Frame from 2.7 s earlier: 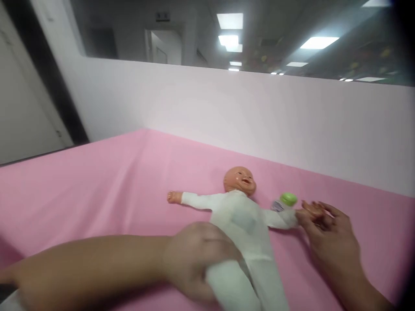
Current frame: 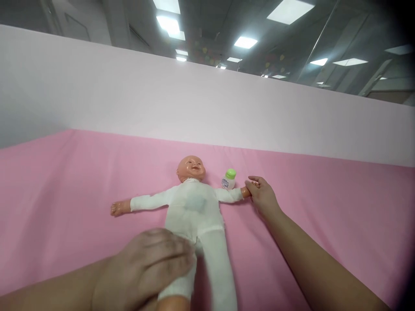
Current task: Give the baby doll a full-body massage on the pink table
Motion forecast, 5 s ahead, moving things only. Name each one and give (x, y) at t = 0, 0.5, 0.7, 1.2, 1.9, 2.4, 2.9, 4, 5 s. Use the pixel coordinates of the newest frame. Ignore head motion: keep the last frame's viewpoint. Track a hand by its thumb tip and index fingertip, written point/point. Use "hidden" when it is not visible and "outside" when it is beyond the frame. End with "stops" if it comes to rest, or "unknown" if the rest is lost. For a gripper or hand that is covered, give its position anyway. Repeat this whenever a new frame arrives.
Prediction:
left hand: (174, 301)/(196, 258) (172, 247)/(186, 224) (172, 229)/(181, 204) (175, 232)/(184, 207) (178, 286)/(200, 255) (178, 235)/(183, 203) (180, 251)/(187, 220) (180, 222)/(185, 202) outside/(207, 281)

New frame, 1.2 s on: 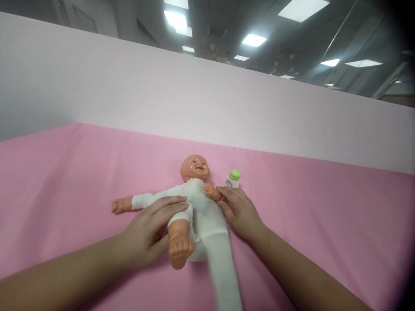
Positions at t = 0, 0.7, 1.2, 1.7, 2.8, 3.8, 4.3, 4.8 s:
left hand: (177, 234)/(188, 208) (180, 294)/(205, 263) (180, 237)/(186, 204) (183, 256)/(191, 224) (183, 224)/(189, 203) outside/(211, 292) (170, 218)/(177, 199) (175, 220)/(181, 200)
right hand: (223, 201)/(217, 189) (249, 190)/(250, 187) (226, 199)/(226, 188) (231, 195)/(233, 182) (228, 196)/(227, 182) (245, 188)/(247, 188) (239, 187)/(247, 173) (219, 202)/(215, 187)

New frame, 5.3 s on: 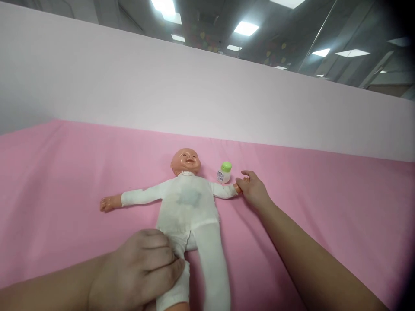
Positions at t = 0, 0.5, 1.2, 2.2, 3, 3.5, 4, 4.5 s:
left hand: (177, 300)/(202, 272) (172, 238)/(187, 222) (179, 262)/(192, 237) (173, 214)/(159, 221) (163, 203)/(150, 177) (169, 205)/(155, 166) (177, 196)/(184, 177) (142, 163)/(142, 167)
right hand: (238, 178)/(242, 173) (228, 181)/(237, 165) (215, 188)/(217, 176) (213, 214)/(200, 207) (175, 309)/(169, 301) (212, 210)/(202, 199) (192, 235)/(193, 203) outside/(181, 307)

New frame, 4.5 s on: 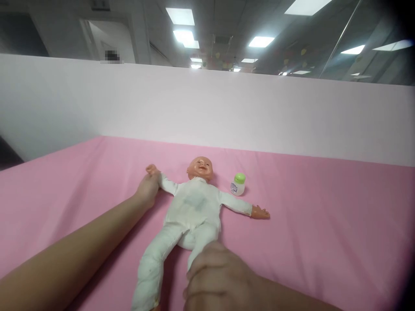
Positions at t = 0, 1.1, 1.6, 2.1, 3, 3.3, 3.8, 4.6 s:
left hand: (161, 170)/(161, 174) (187, 194)/(190, 176) (160, 174)/(159, 175) (179, 182)/(177, 170) (174, 175)/(174, 174) (162, 174)/(164, 176) (171, 173)/(172, 173) unknown
right hand: outside (205, 244)/(200, 221) outside/(190, 309) outside/(175, 305) (203, 278)/(195, 261) outside outside/(182, 296) (212, 251)/(203, 229)

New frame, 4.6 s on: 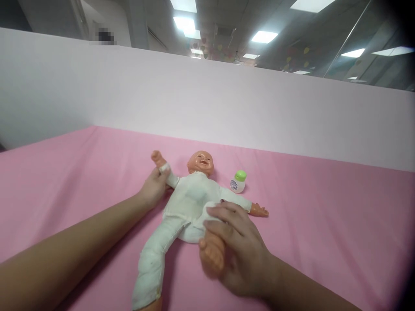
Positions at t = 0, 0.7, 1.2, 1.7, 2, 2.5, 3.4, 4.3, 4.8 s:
right hand: (213, 251)/(206, 229) (198, 302)/(192, 273) (212, 213)/(216, 190) (195, 303)/(190, 279) outside/(173, 306) (207, 262)/(213, 230) (210, 253)/(206, 234) outside/(169, 293) (187, 294)/(183, 283)

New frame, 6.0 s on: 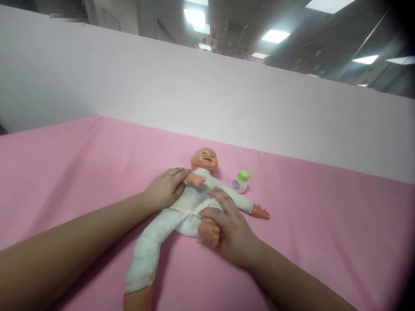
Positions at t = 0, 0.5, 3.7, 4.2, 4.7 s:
baby doll in white outfit: (196, 197) (190, 194) hidden (215, 206) (194, 184)
left hand: (184, 185)/(194, 173) (166, 166)/(160, 161) unknown
right hand: (205, 234)/(202, 217) (185, 307)/(186, 305) unknown

